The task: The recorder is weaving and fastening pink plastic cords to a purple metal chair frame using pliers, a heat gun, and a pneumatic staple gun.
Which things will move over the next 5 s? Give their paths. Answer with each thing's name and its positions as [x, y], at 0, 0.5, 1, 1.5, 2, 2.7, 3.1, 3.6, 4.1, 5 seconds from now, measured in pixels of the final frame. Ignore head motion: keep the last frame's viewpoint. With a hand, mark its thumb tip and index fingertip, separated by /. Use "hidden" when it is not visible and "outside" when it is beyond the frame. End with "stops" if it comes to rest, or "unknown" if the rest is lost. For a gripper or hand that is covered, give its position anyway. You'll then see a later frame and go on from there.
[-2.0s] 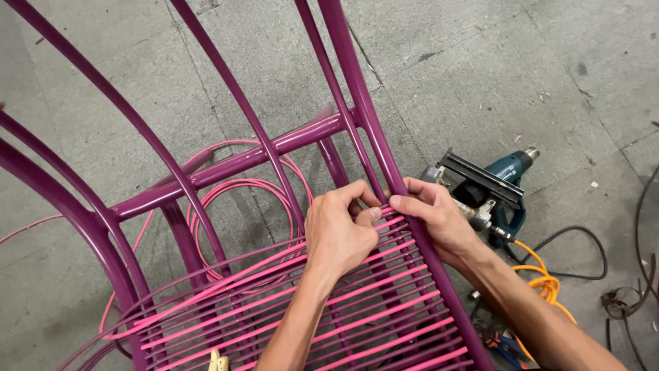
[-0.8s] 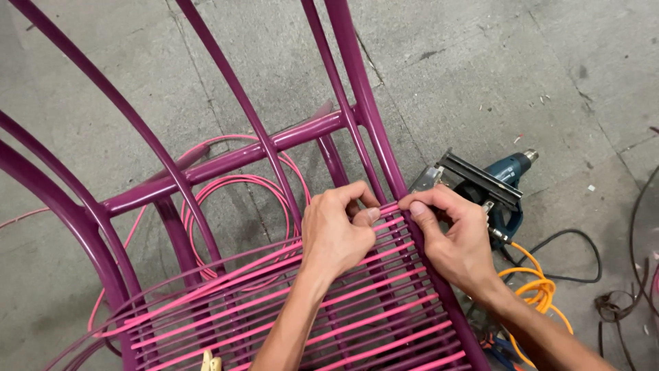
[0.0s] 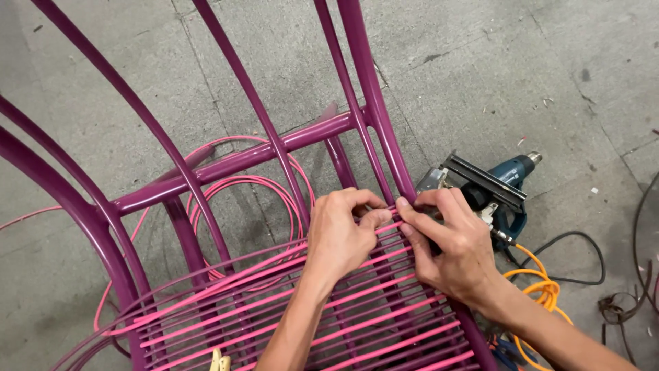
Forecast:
pneumatic staple gun: [472, 190] [472, 190] [473, 199] [528, 227] [428, 285] [366, 298] [364, 292] [365, 320] [409, 339] [420, 300]
pink and purple plastic cord strands: [278, 261] [280, 257] [283, 256] [285, 252] [287, 253] [288, 254] [289, 253] [291, 255] [293, 260] [287, 260]
left hand: [387, 212]/[382, 207] [379, 211]/[380, 210] [380, 211]/[381, 205] [381, 209]/[387, 202] [382, 208]/[386, 202] [379, 217]/[385, 205] [380, 217]/[384, 204] [386, 216]/[385, 206] [381, 223]/[384, 211] [373, 218]/[381, 209]
right hand: [406, 226]/[398, 202] [449, 224]/[465, 207] [445, 223]/[456, 198] [550, 205]/[564, 233] [531, 211]/[527, 267] [501, 222]/[503, 274] [498, 222]/[508, 276] [488, 222]/[502, 279] [495, 216]/[516, 280] [492, 235]/[503, 285]

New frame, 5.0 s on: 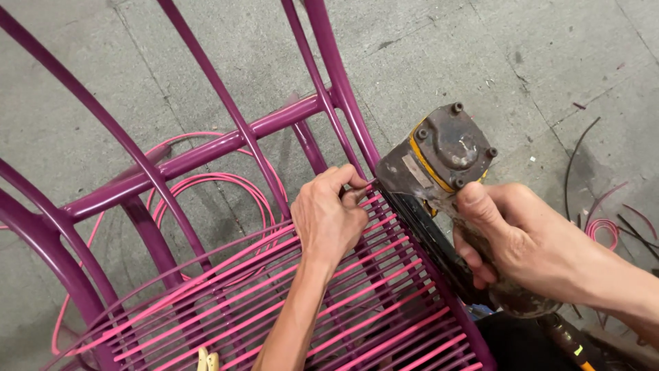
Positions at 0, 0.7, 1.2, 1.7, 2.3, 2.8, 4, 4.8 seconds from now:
pneumatic staple gun: [445, 191] [439, 191] [442, 194] [440, 190] [492, 137] [463, 175] hidden [502, 289]
yellow-handled pliers: [208, 361] [208, 361] [208, 361] [208, 361] [208, 361] [208, 361] outside [425, 210]
pink and purple plastic cord strands: [266, 243] [262, 244] [268, 247] [271, 246] [266, 244] [263, 244] [248, 273] [257, 280]
right hand: [463, 196]/[475, 244] [458, 196]/[471, 242] [457, 192]/[480, 244] [450, 196]/[481, 252] [519, 131]/[530, 188] [466, 188]/[475, 208] outside [424, 228]/[420, 225]

